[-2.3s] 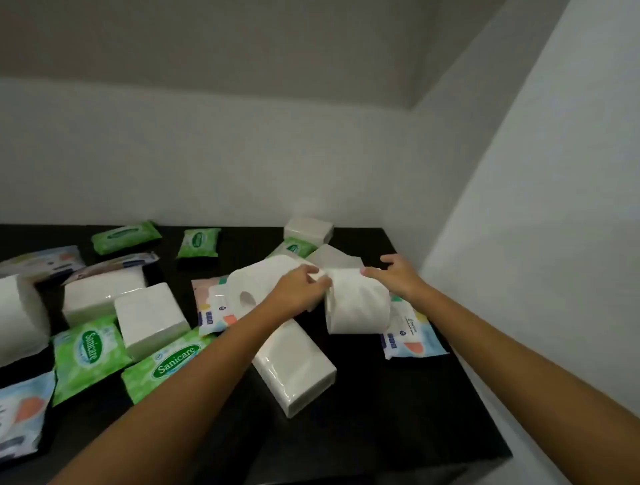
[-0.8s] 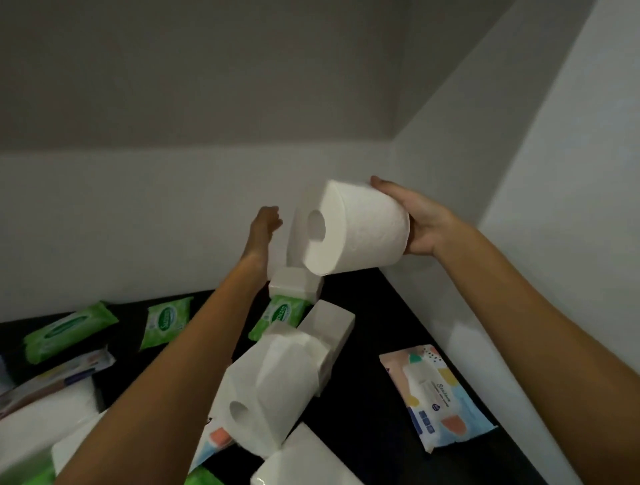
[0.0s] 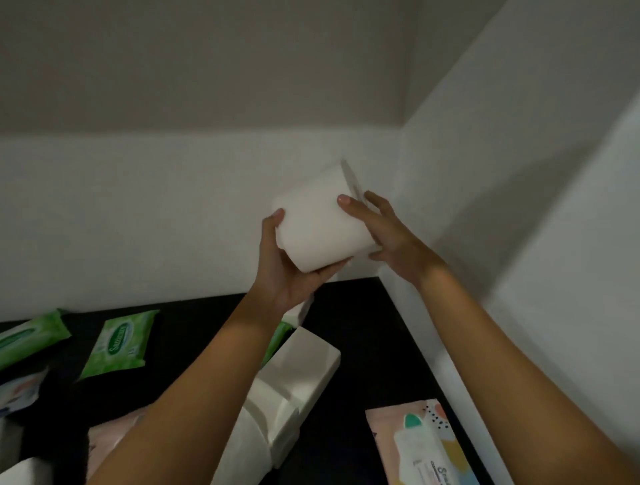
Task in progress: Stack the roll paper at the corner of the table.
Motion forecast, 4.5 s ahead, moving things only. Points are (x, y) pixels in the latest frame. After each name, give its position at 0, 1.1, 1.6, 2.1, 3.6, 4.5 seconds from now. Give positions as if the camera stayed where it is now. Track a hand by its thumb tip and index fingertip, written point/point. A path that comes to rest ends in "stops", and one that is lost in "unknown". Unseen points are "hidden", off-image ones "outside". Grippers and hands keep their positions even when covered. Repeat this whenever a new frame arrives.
white toilet paper roll: (322, 217) (344, 294) (343, 308) stops
white toilet paper roll: (240, 452) (240, 452) (240, 452) (200, 480) (351, 254) (344, 260)
left hand: (287, 210)/(321, 210) (297, 291)/(300, 296) (194, 374)/(197, 360) outside/(163, 437) (339, 241)/(335, 243) (261, 279)/(263, 280)
right hand: (339, 201)/(360, 191) (326, 299)/(360, 269) (230, 382)/(241, 358) (192, 418)/(212, 389) (360, 227)/(365, 243) (367, 268)/(362, 278)

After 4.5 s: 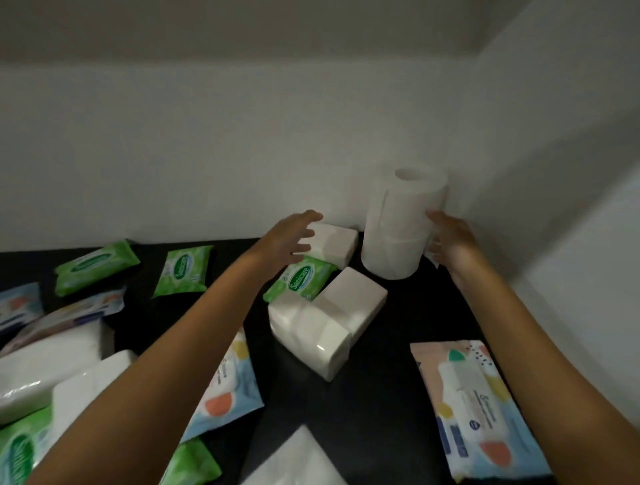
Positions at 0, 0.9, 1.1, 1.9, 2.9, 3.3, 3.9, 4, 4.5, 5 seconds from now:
white toilet paper roll: outside outside outside outside (133, 239) (296, 243) (405, 285) (423, 286) (438, 275) (419, 284)
left hand: (319, 214)/(318, 218) (33, 297)/(46, 279) outside outside (8, 217)/(56, 213) (242, 238)/(277, 229) (425, 285)/(368, 224) (450, 297)/(392, 231) (453, 301)/(415, 238) (431, 309)/(399, 251)
right hand: (425, 210)/(419, 220) (156, 256)/(162, 257) (71, 294)/(79, 293) outside (39, 210)/(80, 223) (289, 204)/(289, 213) (434, 239)/(417, 246) (448, 236)/(424, 246) (444, 253)/(453, 252) (430, 267)/(441, 263)

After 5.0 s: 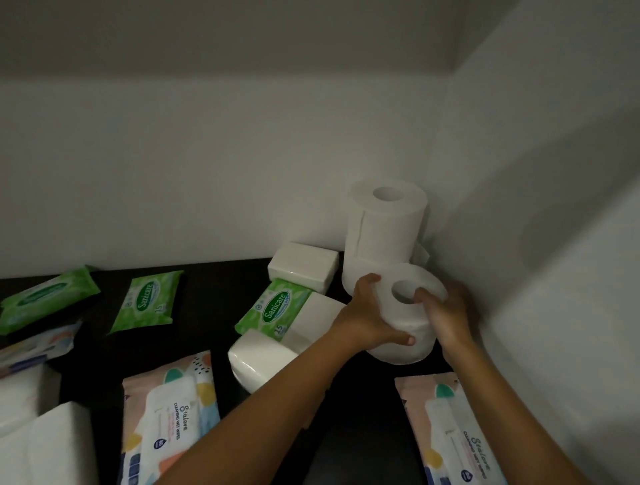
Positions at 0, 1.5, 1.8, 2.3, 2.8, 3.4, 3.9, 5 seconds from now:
white toilet paper roll: (402, 310) (402, 312) (402, 312) (402, 312) (402, 312) (397, 316) (294, 289) (300, 280)
white square tissue pack: (304, 266) (249, 278) (216, 287) (211, 284) stops
white square tissue pack: (315, 320) (315, 320) (315, 320) (309, 338) (311, 418) (319, 415) stops
green Sanicare wipes pack: (274, 308) (223, 338) (181, 347) stops
left hand: (414, 340)/(380, 275) (242, 303)/(221, 268) (207, 315)/(188, 279) (306, 313)/(302, 289) (304, 364)/(302, 342) (386, 298)/(363, 295) (283, 268)/(274, 270) (235, 267)/(238, 255)
right hand: (413, 292)/(424, 287) (239, 284)/(263, 265) (211, 288)/(235, 272) (295, 312)/(312, 292) (287, 380)/(295, 347) (403, 289)/(413, 294) (298, 280)/(310, 267) (267, 232)/(292, 222)

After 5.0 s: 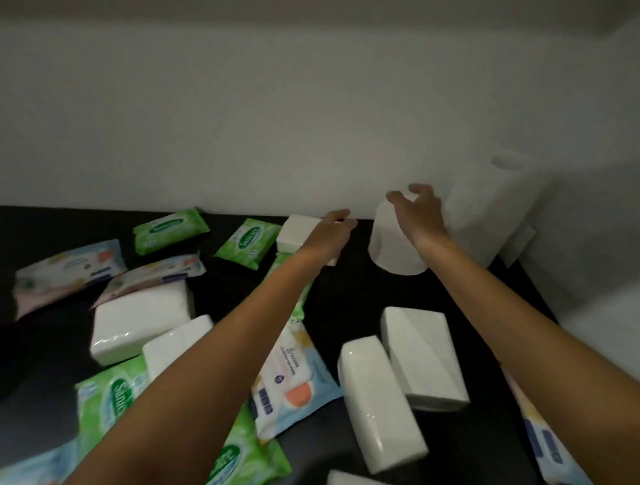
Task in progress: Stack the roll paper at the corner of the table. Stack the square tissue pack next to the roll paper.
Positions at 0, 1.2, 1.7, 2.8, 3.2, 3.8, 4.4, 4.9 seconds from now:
white toilet paper roll: hidden outside outside (387, 205) (411, 190) stops
left hand: (353, 218)/(349, 209) outside outside (355, 182)/(345, 186) (389, 172)/(384, 169) (389, 177)/(394, 177) (346, 203)/(348, 197) (262, 225)/(269, 214)
right hand: (393, 188)/(409, 182) outside outside (361, 193)/(395, 173) (397, 184)/(413, 153) (401, 182)/(413, 154) (386, 171)/(396, 152) (310, 240)/(318, 227)

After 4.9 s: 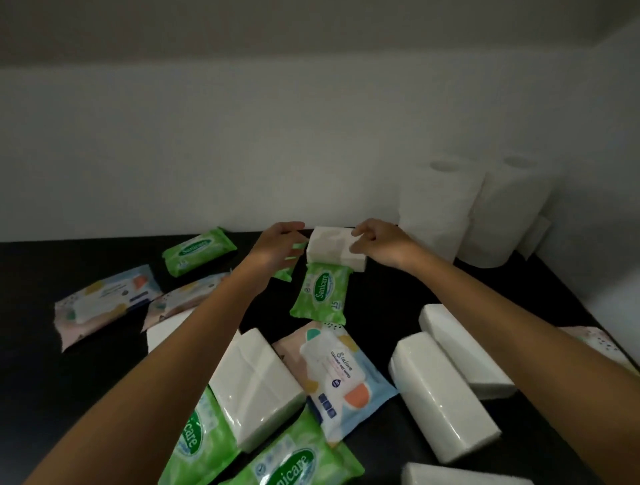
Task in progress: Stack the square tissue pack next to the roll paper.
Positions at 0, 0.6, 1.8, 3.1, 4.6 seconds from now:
white square tissue pack: (335, 247) (338, 248) (376, 257) (368, 271) (368, 271)
white square tissue pack: (465, 350) (465, 350) (465, 350) (435, 280) (374, 242)
green Sanicare wipes pack: (322, 292) (322, 292) (322, 292) (254, 295) (248, 291)
left hand: (303, 237)/(306, 226) (318, 247)/(316, 248) (395, 266)/(391, 241) (296, 278)/(289, 272) (359, 241)/(354, 240)
right hand: (348, 247)/(351, 234) (332, 255)/(348, 224) (444, 272)/(458, 261) (406, 265)/(453, 231) (380, 237)/(385, 251)

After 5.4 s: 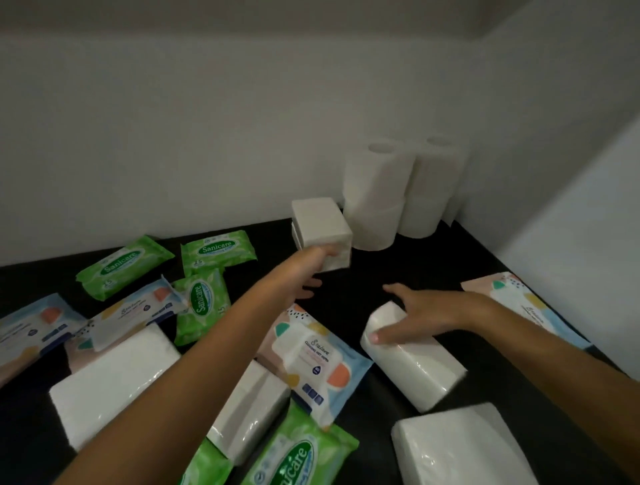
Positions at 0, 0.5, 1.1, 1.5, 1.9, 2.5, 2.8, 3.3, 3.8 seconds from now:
white square tissue pack: (413, 356) (393, 285) (325, 197) (318, 200) stops
white square tissue pack: (462, 448) (462, 448) (462, 448) (462, 448) (462, 448) (462, 448) (454, 453) (451, 430) (344, 306)
left hand: (337, 249)/(321, 252) (348, 270)/(339, 270) (317, 202)/(307, 185) (310, 200)/(296, 190) (310, 193)/(286, 178) (453, 398)/(440, 374) (483, 458)/(448, 408) (465, 437)/(438, 392) (345, 294)/(318, 293)
right hand: (369, 338)/(379, 283) (387, 273)/(401, 239) (339, 180)/(332, 184) (333, 185)/(324, 197) (361, 190)/(366, 190) (464, 360)/(462, 346) (473, 443)/(485, 407) (471, 430)/(472, 401) (344, 273)/(353, 250)

